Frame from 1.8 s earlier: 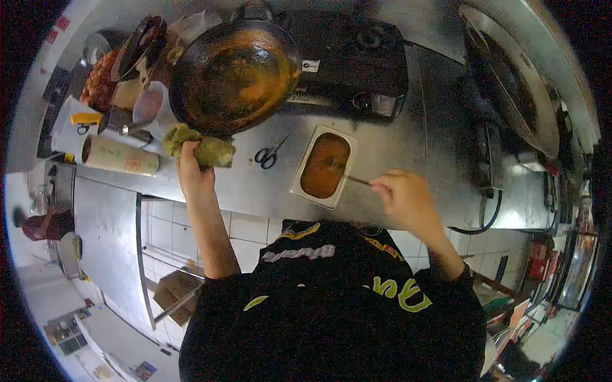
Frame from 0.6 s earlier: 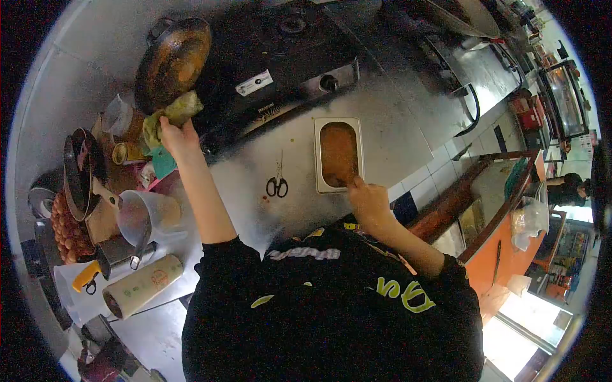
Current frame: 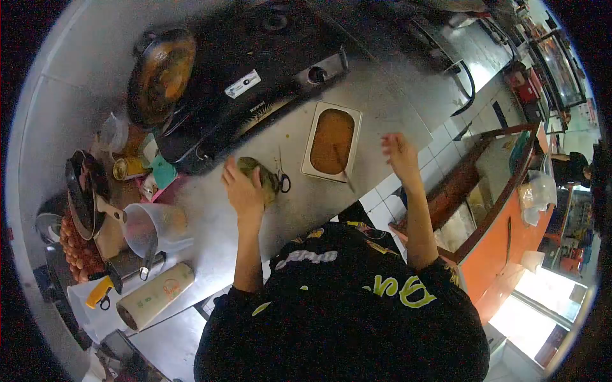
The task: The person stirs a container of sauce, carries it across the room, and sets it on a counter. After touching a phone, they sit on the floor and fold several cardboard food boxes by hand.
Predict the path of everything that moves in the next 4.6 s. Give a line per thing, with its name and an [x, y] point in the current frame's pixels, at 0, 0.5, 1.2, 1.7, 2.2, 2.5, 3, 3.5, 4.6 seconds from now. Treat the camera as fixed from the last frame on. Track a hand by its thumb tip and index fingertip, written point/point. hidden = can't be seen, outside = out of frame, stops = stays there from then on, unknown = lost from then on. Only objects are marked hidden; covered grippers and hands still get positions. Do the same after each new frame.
metal spoon: [343, 169] [343, 169] [528, 132] [560, 92] [566, 84] [567, 87] [572, 111] [576, 135] [579, 131]
steel sauce container: [332, 141] [339, 139] [508, 122] [550, 94] [558, 83] [560, 87] [567, 115] [573, 139] [576, 131]
left hand: [256, 168]/[238, 158] [318, 170]/[314, 167] [501, 131]/[500, 127] [547, 92]/[545, 90] [556, 82]/[555, 80] [558, 85]/[557, 83] [565, 110]/[565, 109] [572, 135]/[571, 134] [575, 132]/[575, 131]
right hand: [387, 139]/[381, 138] [349, 171]/[347, 173] [513, 144]/[510, 146] [553, 105]/[551, 104] [561, 90]/[559, 90] [563, 93]/[561, 93] [568, 118]/[567, 118] [572, 142]/[572, 142] [576, 135]/[576, 136]

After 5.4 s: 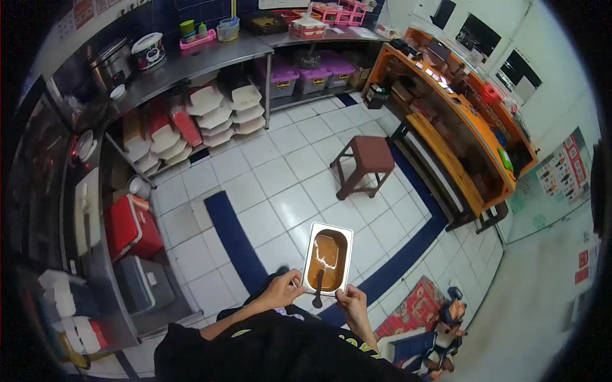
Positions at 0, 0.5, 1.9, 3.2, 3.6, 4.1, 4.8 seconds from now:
metal spoon: [318, 288] [357, 117] [379, 27] hidden hidden hidden hidden
steel sauce container: [328, 259] [357, 110] [377, 30] [365, 24] stops
left hand: [305, 289]/[301, 281] [348, 116]/[345, 114] [376, 26]/[375, 26] [364, 24]/[363, 25] [367, 22]/[366, 22] [397, 53]/[398, 52] [399, 82]/[395, 82]
right hand: [337, 290]/[340, 295] [368, 119]/[368, 121] [383, 28]/[384, 29] [407, 47]/[406, 49] [431, 71]/[434, 72] [428, 77]/[430, 77] [403, 107]/[403, 111]

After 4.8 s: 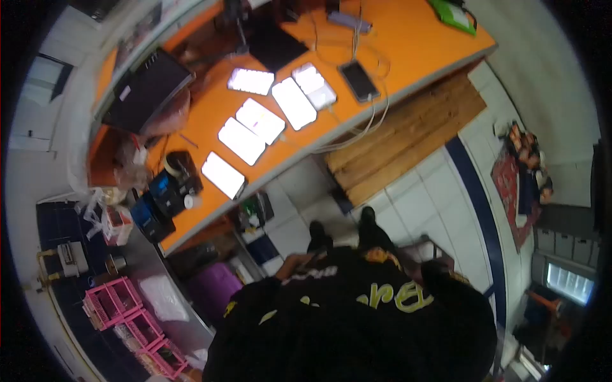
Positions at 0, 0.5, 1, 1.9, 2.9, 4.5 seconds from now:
blue and white cardboard food box: hidden [501, 130] [501, 130] [501, 130] [501, 130] [526, 177]
left hand: [313, 255]/[316, 262] [422, 208]/[410, 205] [496, 177]/[492, 172] [523, 180]/[523, 176] [505, 134]/[499, 128] [527, 180]/[528, 177]
right hand: [397, 263]/[397, 257] [473, 208]/[474, 202] [470, 218]/[468, 219] [527, 210]/[527, 206] [520, 206]/[519, 205] [526, 197]/[528, 202]

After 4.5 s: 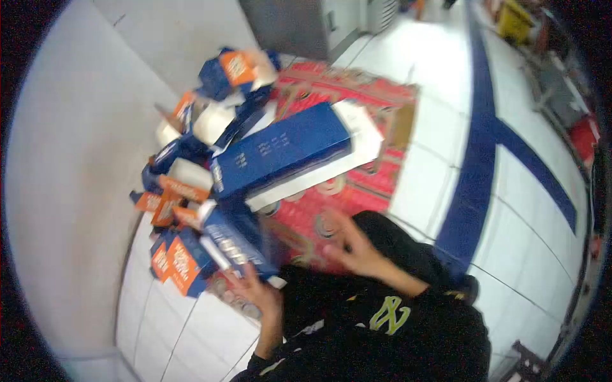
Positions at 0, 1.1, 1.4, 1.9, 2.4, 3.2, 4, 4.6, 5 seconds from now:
blue and white cardboard food box: [237, 244] [326, 283] [396, 246] [481, 226] [438, 232] [379, 219] [363, 236] stops
long stack of nested blue boxes: [285, 150] [285, 150] [285, 150] [285, 153] [308, 184] [303, 185] [326, 162] [328, 164] [328, 154]
left hand: [248, 270]/[234, 262] [292, 282]/[282, 270] [352, 225]/[345, 207] [354, 137]/[337, 118] [357, 223]/[358, 195] [238, 173]/[229, 180] [266, 107]/[270, 121] [272, 131]/[276, 129] [319, 233]/[320, 215]
right hand: [324, 249]/[331, 209] [357, 309]/[346, 264] [431, 251]/[433, 218] [500, 248]/[491, 227] [475, 204]/[458, 195] [379, 171]/[371, 169] [382, 199]/[379, 192] [391, 200]/[387, 189] [390, 218]/[391, 207]

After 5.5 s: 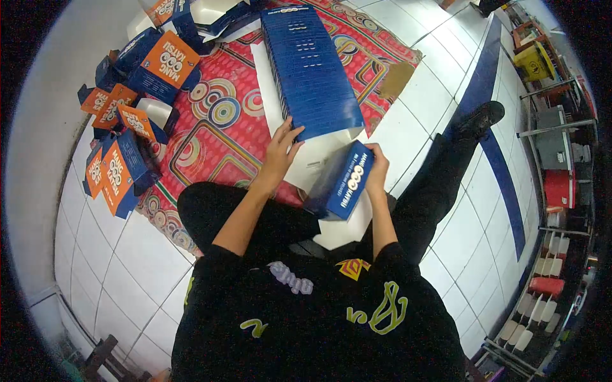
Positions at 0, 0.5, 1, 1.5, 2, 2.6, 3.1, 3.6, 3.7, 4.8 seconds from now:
blue and white cardboard food box: [344, 186] [335, 157] [339, 156] [340, 147] [339, 146] [338, 146] [336, 143] [334, 149] [335, 149] [330, 153]
left hand: [301, 144]/[302, 126] [299, 144]/[303, 127] [298, 145]/[297, 132] [296, 144]/[297, 134] [297, 144]/[297, 137] [294, 145]/[297, 133] [295, 147]/[294, 130] [291, 149]/[286, 136] [290, 151]/[286, 138] [295, 159]/[291, 144]
right hand: [363, 154]/[366, 148] [361, 136]/[367, 134] [328, 158]/[340, 139] [304, 161]/[308, 145] [306, 156]/[308, 144] [302, 150]/[304, 140] [301, 165]/[306, 146] [302, 164]/[306, 162] [303, 164]/[306, 162] [358, 148]/[359, 135]

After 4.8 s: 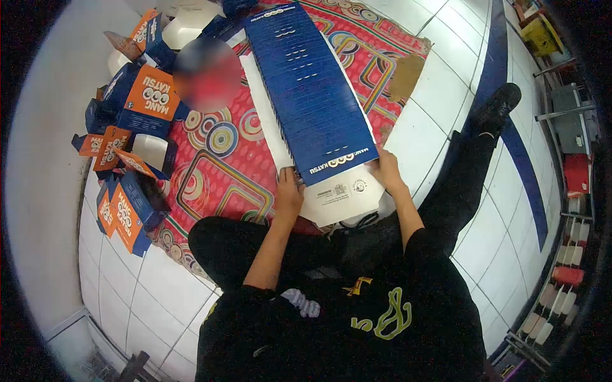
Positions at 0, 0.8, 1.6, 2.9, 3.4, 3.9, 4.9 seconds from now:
blue and white cardboard food box: [339, 170] [338, 170] [338, 183] [340, 189] stops
open food box with orange lid: [146, 157] [146, 157] [146, 157] [146, 157] [146, 157] [146, 157] [250, 166]
right hand: [369, 165]/[369, 149] [368, 161]/[368, 145] [375, 152]/[368, 139] unknown

